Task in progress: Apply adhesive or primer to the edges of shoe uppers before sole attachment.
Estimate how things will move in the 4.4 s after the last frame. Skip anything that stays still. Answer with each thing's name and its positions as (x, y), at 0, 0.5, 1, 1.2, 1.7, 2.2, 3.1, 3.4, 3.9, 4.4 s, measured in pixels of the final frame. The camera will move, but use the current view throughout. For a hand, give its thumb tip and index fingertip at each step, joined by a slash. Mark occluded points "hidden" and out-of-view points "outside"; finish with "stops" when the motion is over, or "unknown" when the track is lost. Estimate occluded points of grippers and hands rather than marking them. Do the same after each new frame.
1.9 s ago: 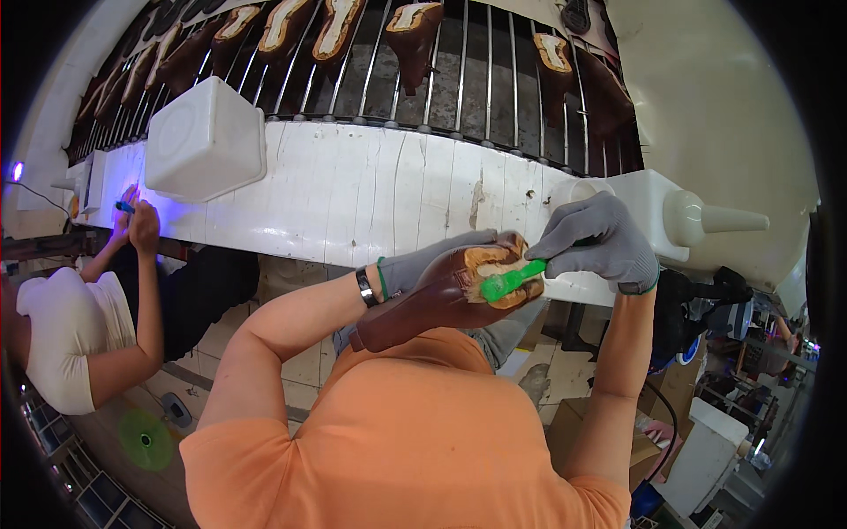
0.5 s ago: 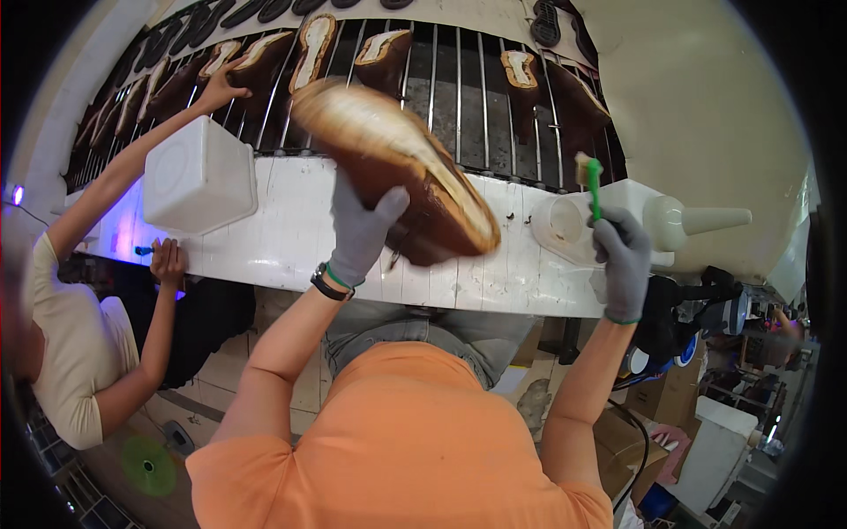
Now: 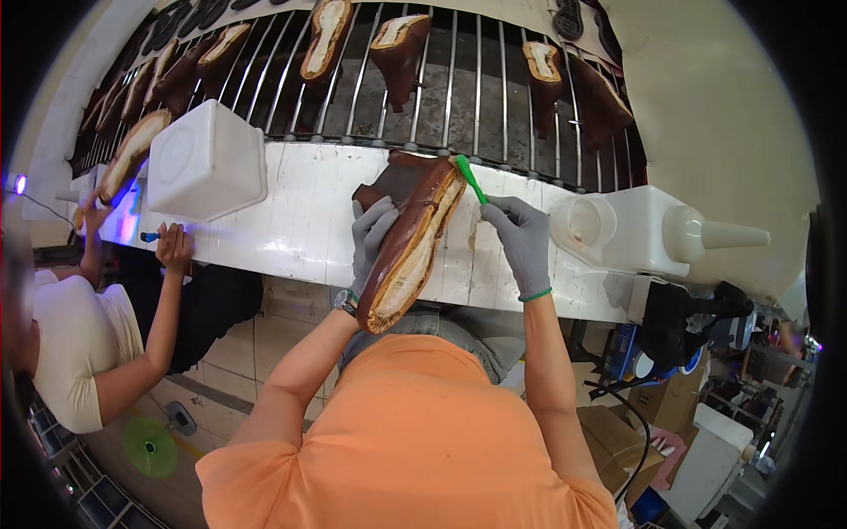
green toothbrush applicator: (476, 189) (410, 337) (542, 275) (543, 275) (536, 268) (531, 277) (544, 301) (560, 279) (593, 245) (586, 241)
brown leather boot upper: (408, 235) (410, 236) (410, 210) (410, 208) (405, 150) (448, 60) stops
brown leather boot upper: (597, 103) (597, 103) (597, 103) (597, 103) (597, 103) (597, 103) (612, 129) (610, 71) (398, 224) (430, 242)
left hand: (419, 243)/(396, 215) (427, 242)/(407, 200) (431, 240)/(381, 154) (395, 284)/(384, 196) (416, 205)/(373, 130) (484, 73)/(416, 25) (604, 107)/(591, 103) (583, 77)/(557, 47) (414, 249)/(378, 210) (446, 266)/(421, 216)
right hand: (486, 209)/(485, 203) (439, 331)/(431, 313) (545, 289)/(528, 281) (544, 286)/(525, 280) (538, 281)/(516, 277) (535, 289)/(514, 285) (549, 312)/(527, 308) (560, 290)/(542, 275) (593, 260)/(599, 263) (591, 257)/(590, 257)

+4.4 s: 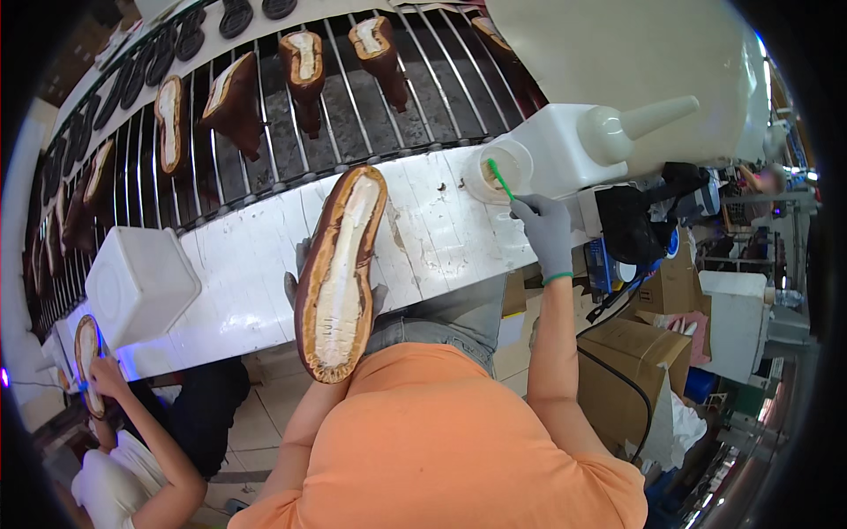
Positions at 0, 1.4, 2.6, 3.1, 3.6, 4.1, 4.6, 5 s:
green toothbrush applicator: (504, 186) (436, 198) (423, 277) (422, 278) (424, 285) (425, 265) (427, 291) (432, 175)
brown leather boot upper: (340, 271) (381, 266) (377, 266) (367, 269) (363, 266) (371, 284) (375, 287) (383, 229)
left hand: (373, 280)/(327, 247) (403, 280)/(364, 270) (404, 275)/(360, 257) (406, 272)/(357, 240) (409, 276)/(356, 221) (410, 280)/(374, 230) (414, 316)/(399, 234) (383, 279)/(413, 222)
right hand: (515, 201)/(515, 201) (449, 215)/(447, 201) (444, 277)/(435, 261) (439, 289)/(429, 270) (439, 299)/(433, 285) (447, 281)/(439, 259) (448, 301)/(441, 277) (464, 193)/(459, 167)

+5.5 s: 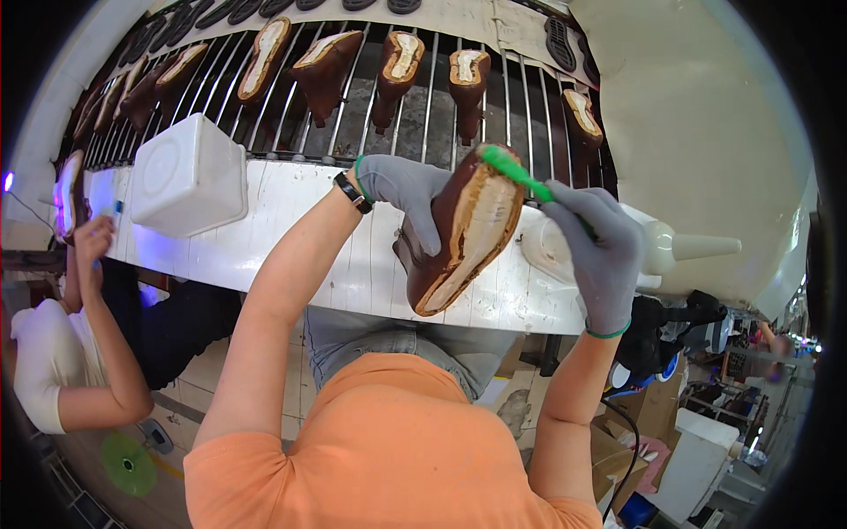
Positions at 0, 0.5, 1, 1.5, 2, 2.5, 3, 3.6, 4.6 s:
green toothbrush applicator: (532, 184) (560, 264) (560, 266) (499, 317) (509, 243) (517, 178) (509, 255) (496, 277) (504, 325)
brown leather boot upper: (462, 231) (432, 202) (401, 268) (439, 281) (448, 282) (450, 283) (439, 289) (438, 278) (427, 334)
left hand: (432, 258)/(476, 231) (410, 212)/(425, 192) (374, 233)/(412, 233) (437, 241)/(439, 209) (460, 277)/(443, 203) (460, 292)/(449, 199) (450, 274)/(447, 214) (440, 253)/(434, 203) (470, 277)/(490, 292)
right hand: (553, 214)/(554, 191) (566, 281)/(568, 274) (565, 284)/(551, 274) (518, 325)/(514, 304) (524, 264)/(524, 247) (535, 206)/(532, 194) (532, 267)/(527, 252) (522, 298)/(515, 283) (524, 328)/(513, 306)

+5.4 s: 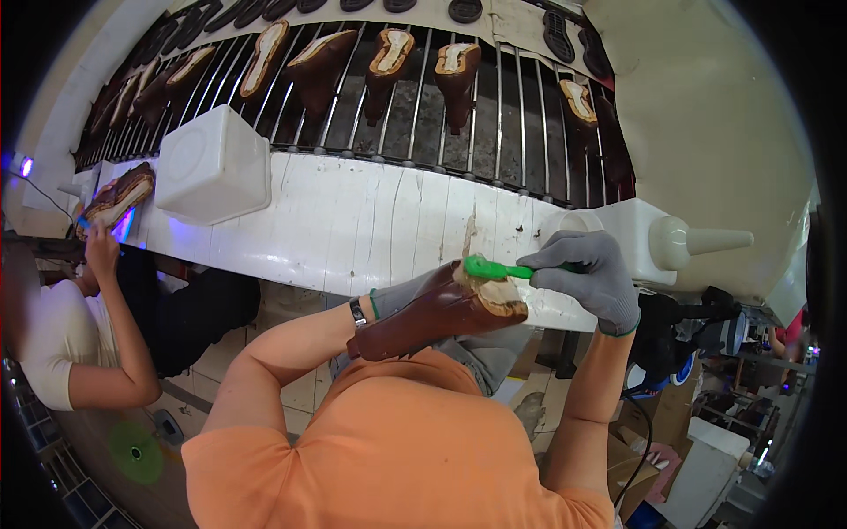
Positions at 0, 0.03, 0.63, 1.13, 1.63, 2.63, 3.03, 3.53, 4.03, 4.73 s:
green toothbrush applicator: (511, 271) (511, 269) (517, 317) (536, 211) (465, 229) (537, 265) (557, 246) (587, 267) (570, 266) (572, 267)
brown leather boot upper: (443, 308) (444, 307) (443, 323) (411, 225) (421, 242) (419, 227) (424, 215) (515, 93) (519, 101) (526, 94)
left hand: (501, 316)/(511, 289) (498, 308)/(508, 280) (495, 320)/(516, 311) (425, 237)/(414, 200) (426, 252)/(407, 224) (400, 284)/(393, 206) (421, 284)/(399, 203) (525, 124)/(487, 87) (554, 174)/(547, 127) (545, 143)/(521, 96)
right hand: (533, 286)/(526, 264) (534, 287)/(527, 262) (542, 315)/(531, 292) (543, 235)/(540, 223) (476, 250)/(476, 242) (536, 284)/(534, 272) (557, 269)/(551, 264) (580, 286)/(579, 274) (564, 288)/(564, 276) (562, 289)/(564, 277)

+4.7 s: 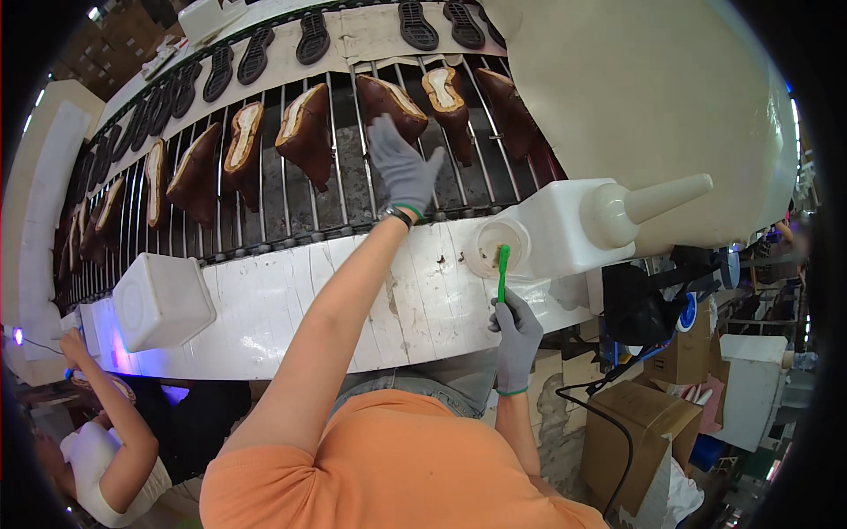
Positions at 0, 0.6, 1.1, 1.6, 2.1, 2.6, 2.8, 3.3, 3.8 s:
green toothbrush applicator: (502, 280) (486, 290) (502, 286) stops
brown leather boot upper: (392, 112) (360, 140) stops
left hand: (437, 151)/(387, 117) (396, 172)/(358, 147) (456, 250)/(456, 211) (449, 248)/(453, 239) (446, 268)/(456, 249) (447, 265)/(451, 252) (447, 265)/(449, 251) (441, 257)/(437, 242) (473, 285)/(483, 265)
right hand: (499, 306)/(500, 290) (479, 322)/(491, 299) (330, 346)/(316, 310) unknown

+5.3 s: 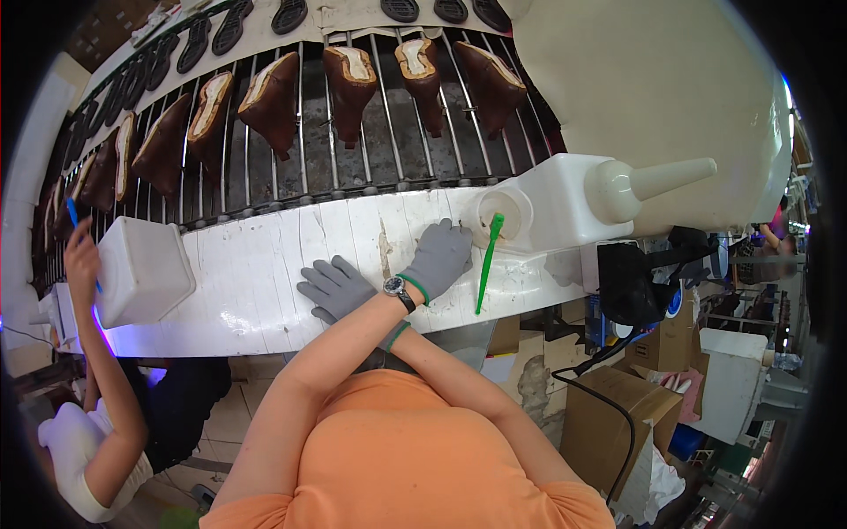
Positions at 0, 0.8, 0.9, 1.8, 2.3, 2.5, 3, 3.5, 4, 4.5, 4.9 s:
left hand: (464, 258)/(460, 246) (450, 219)/(446, 223) (444, 213)/(445, 216) (459, 257)/(456, 249) (389, 190)/(391, 186) (435, 212)/(431, 203) (463, 225)/(455, 219) (405, 188)/(400, 190) (452, 227)/(446, 219) (449, 216)/(437, 212) (454, 232)/(447, 213)

